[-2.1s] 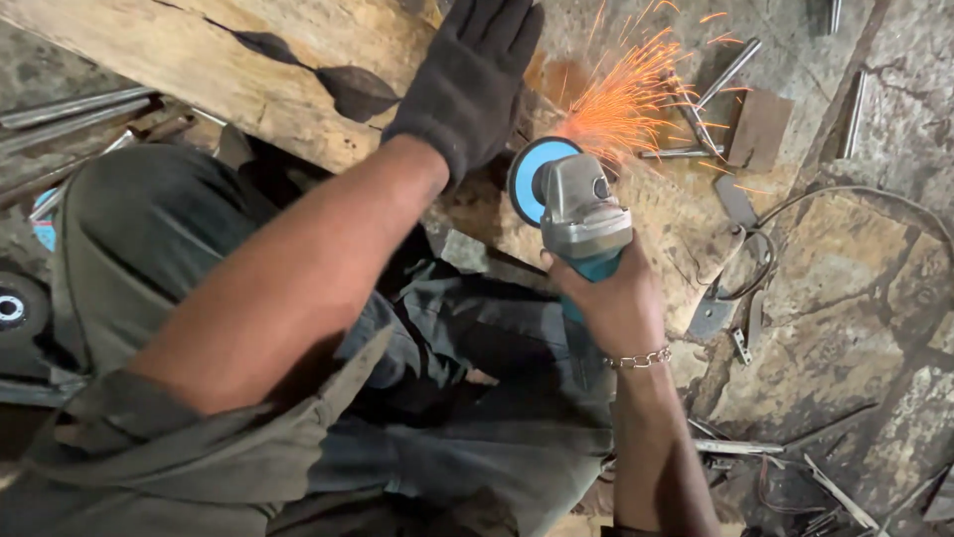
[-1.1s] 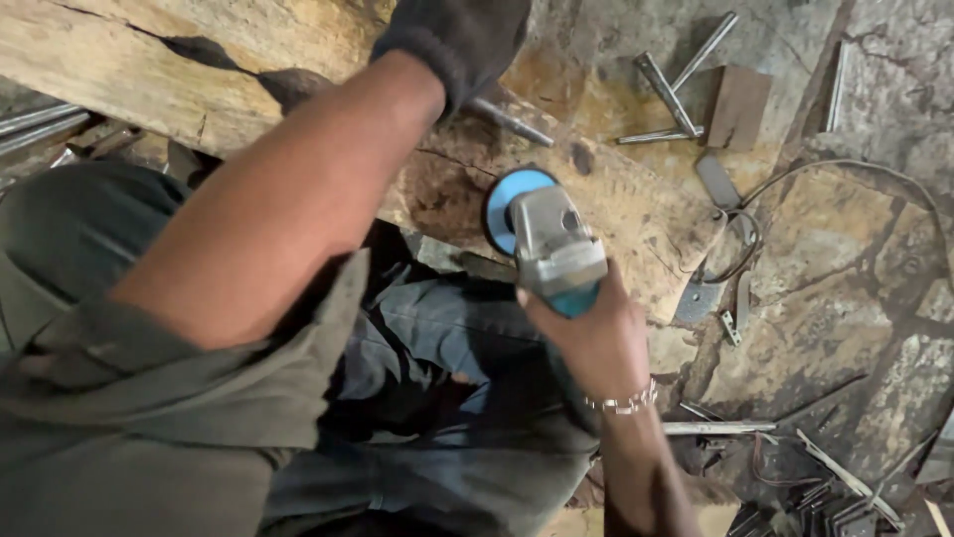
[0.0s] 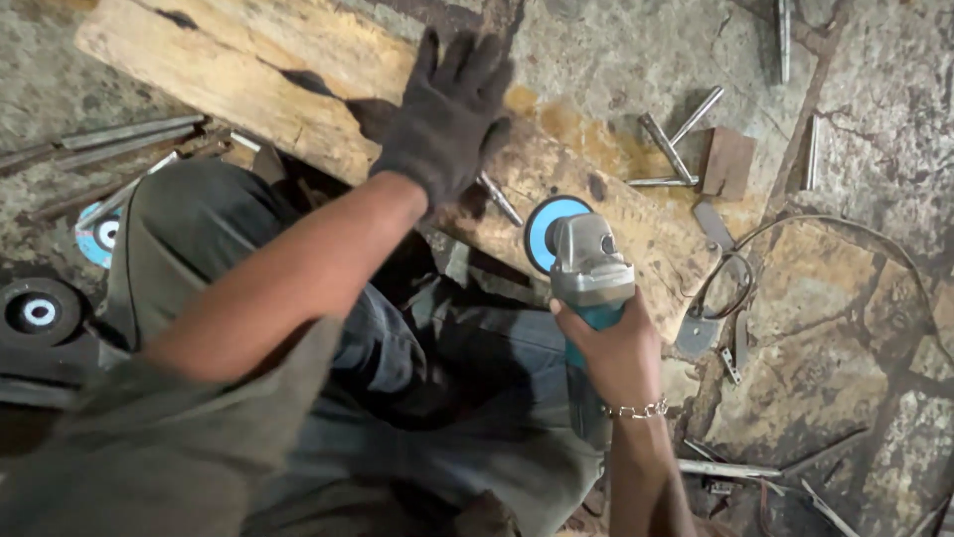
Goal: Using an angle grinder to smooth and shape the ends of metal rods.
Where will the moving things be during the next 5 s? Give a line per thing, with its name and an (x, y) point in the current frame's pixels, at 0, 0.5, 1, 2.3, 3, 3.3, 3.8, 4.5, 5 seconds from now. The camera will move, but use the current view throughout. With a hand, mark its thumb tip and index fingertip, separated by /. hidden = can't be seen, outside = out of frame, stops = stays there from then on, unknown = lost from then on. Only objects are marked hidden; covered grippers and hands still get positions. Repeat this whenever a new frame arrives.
teal angle grinder with blue disc: (592, 288) (565, 269) (558, 260) (571, 267) (560, 267) (560, 272) (582, 293) (554, 225) (558, 213)
shiny steel rod: (490, 188) (462, 197) (478, 180) (478, 201) (489, 166) (497, 155) (504, 162) (498, 139) (494, 124)
left hand: (510, 145)/(517, 85) (450, 168)/(466, 106) (492, 133)/(512, 66) (477, 158)/(506, 105) (531, 127)/(566, 64) (542, 118)/(577, 65) (545, 85)/(561, 30) (485, 80)/(488, 36) (510, 77)/(502, 64)
right hand: (556, 308)/(607, 286) (534, 291)/(582, 265) (530, 288)/(575, 252) (541, 294)/(586, 266) (530, 293)/(576, 251) (534, 296)/(578, 262) (547, 316)/(601, 283) (524, 253)/(578, 207) (527, 241)/(578, 196)

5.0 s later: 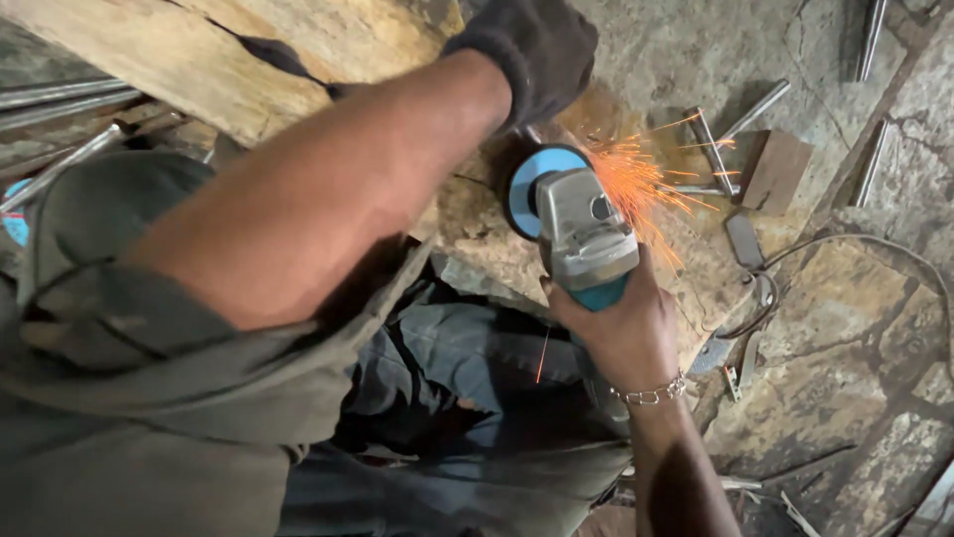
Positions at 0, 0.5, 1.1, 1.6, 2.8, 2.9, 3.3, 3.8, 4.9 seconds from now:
teal angle grinder with blue disc: (590, 258) (591, 306) (637, 455) (630, 456) (633, 347) (633, 347) (623, 344) (631, 370) (623, 357)
shiny steel rod: (526, 134) (552, 138) (537, 200) (522, 350) hidden hidden outside outside outside
left hand: (552, 81)/(545, 63) (565, 43)/(552, 37) (492, 209)/(497, 193) (496, 412)/(505, 392) outside outside outside outside outside
right hand: (551, 288)/(616, 239) (553, 331)/(610, 299) (651, 504)/(596, 417) (668, 490)/(602, 420) (561, 438)/(534, 403) (581, 421)/(553, 386) (639, 373)/(610, 336) (643, 409)/(586, 350) (641, 394)/(610, 351)

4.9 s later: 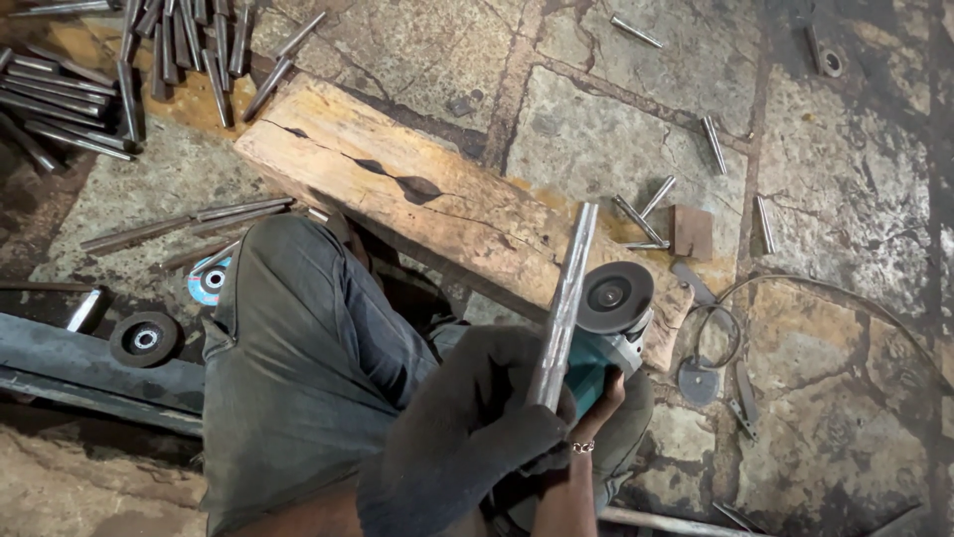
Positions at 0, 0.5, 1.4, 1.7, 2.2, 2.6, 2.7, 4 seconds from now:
teal angle grinder with blue disc: (601, 355) (598, 360) (594, 359) (586, 321) (564, 290) (556, 289) (557, 286) (557, 271)
shiny steel rod: (563, 313) (568, 304) (497, 273) (502, 275) (501, 263) (494, 282) (494, 280) (494, 273)
left hand: (543, 415)/(548, 365) (545, 405)/(546, 349) (491, 300)/(493, 299) (495, 307)/(502, 320) (487, 292)/(491, 315) (488, 293)/(483, 311) (488, 294)/(483, 311) (483, 294)/(490, 316)
right hand: (620, 375)/(593, 359) (622, 377)/(583, 345) (613, 361)/(578, 347) (572, 323)/(580, 325) (537, 296)/(573, 284) (531, 299)/(569, 282) (531, 297)/(570, 280) (528, 290)/(573, 270)

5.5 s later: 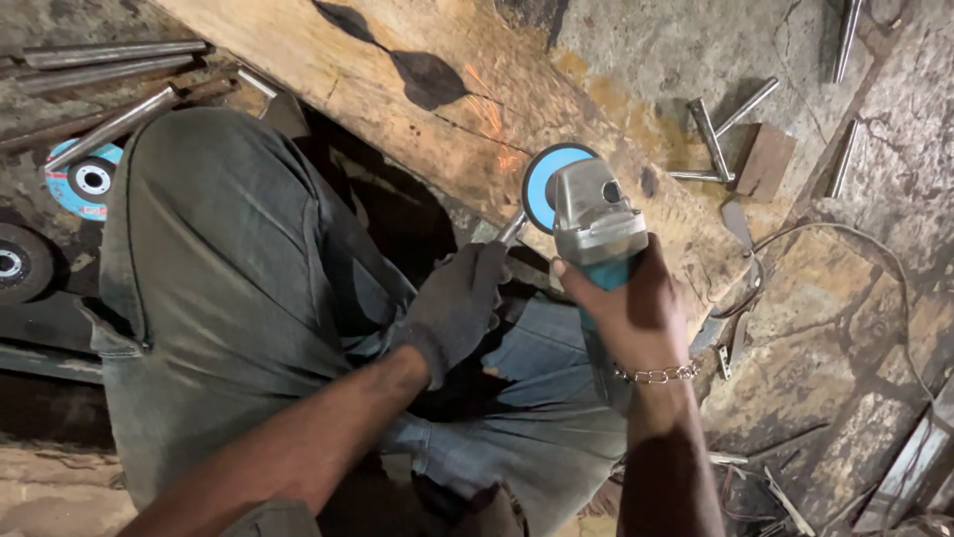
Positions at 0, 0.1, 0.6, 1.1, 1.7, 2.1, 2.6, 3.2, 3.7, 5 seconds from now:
teal angle grinder with blue disc: (599, 249) (606, 233) (609, 227) (612, 224) (624, 211) (598, 250) (585, 252) (595, 242) (593, 245) (617, 217)
shiny steel rod: (514, 227) (517, 221) (518, 226) (521, 232) (527, 212) (512, 228) (504, 234) (507, 236) (508, 230) (522, 208)
right hand: (561, 269)/(625, 236) (565, 260)/(630, 230) (567, 254)/(634, 228) (576, 256)/(642, 236) (580, 235)/(653, 210) (560, 272)/(624, 234) (551, 274)/(613, 243) (556, 268)/(617, 245) (552, 270)/(613, 244) (569, 242)/(639, 206)

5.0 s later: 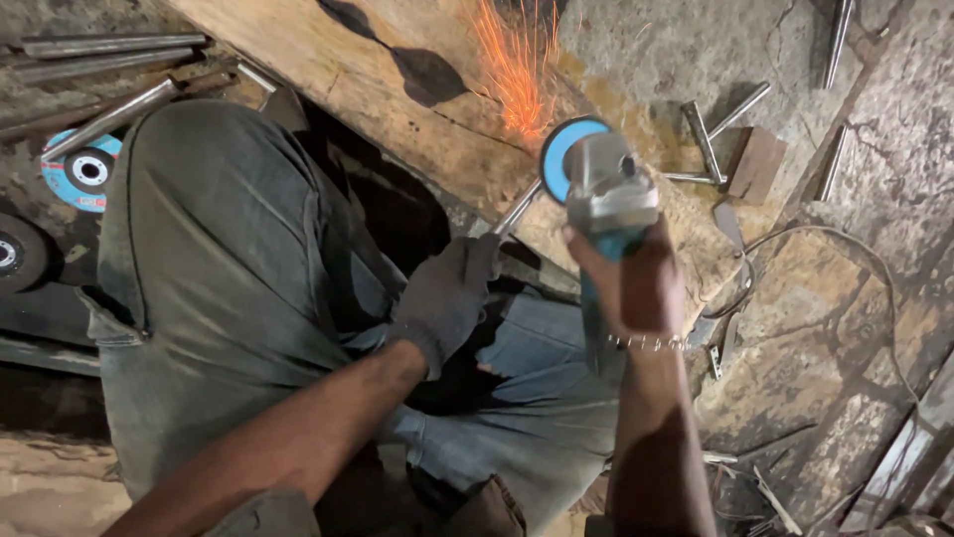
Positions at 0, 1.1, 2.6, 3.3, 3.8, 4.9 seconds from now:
teal angle grinder with blue disc: (611, 218) (605, 252) (601, 256) (587, 257) (588, 252) (622, 218)
shiny steel rod: (519, 207) (509, 235) (510, 231) (504, 235) (500, 243) (521, 237)
left hand: (488, 253)/(487, 260) (496, 259)/(478, 284) (488, 253)/(481, 275) (490, 255)/(480, 283) (494, 261)/(473, 277) (504, 278)/(469, 282)
right hand: (564, 241)/(632, 208) (570, 277)/(628, 239) (565, 273)/(620, 241) (554, 280)/(612, 253) (557, 273)/(614, 241) (583, 244)/(648, 221)

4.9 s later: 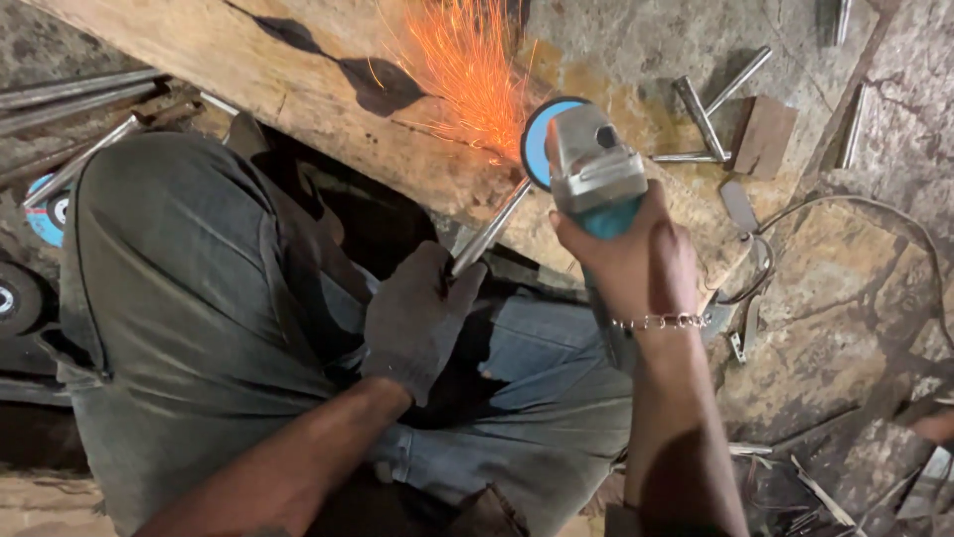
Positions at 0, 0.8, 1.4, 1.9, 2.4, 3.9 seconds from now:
teal angle grinder with blue disc: (598, 194) (632, 223) (623, 247) (613, 208) (609, 191) hidden
left hand: (477, 272)/(444, 278) (467, 270)/(451, 276) (461, 259)/(459, 276) (460, 257)/(457, 284) (461, 251)/(462, 287) unknown
right hand: (556, 226)/(629, 193) (586, 239)/(654, 209) (579, 262)/(635, 242) (567, 229)/(634, 200) (561, 213)/(626, 177) (541, 144)/(586, 120)

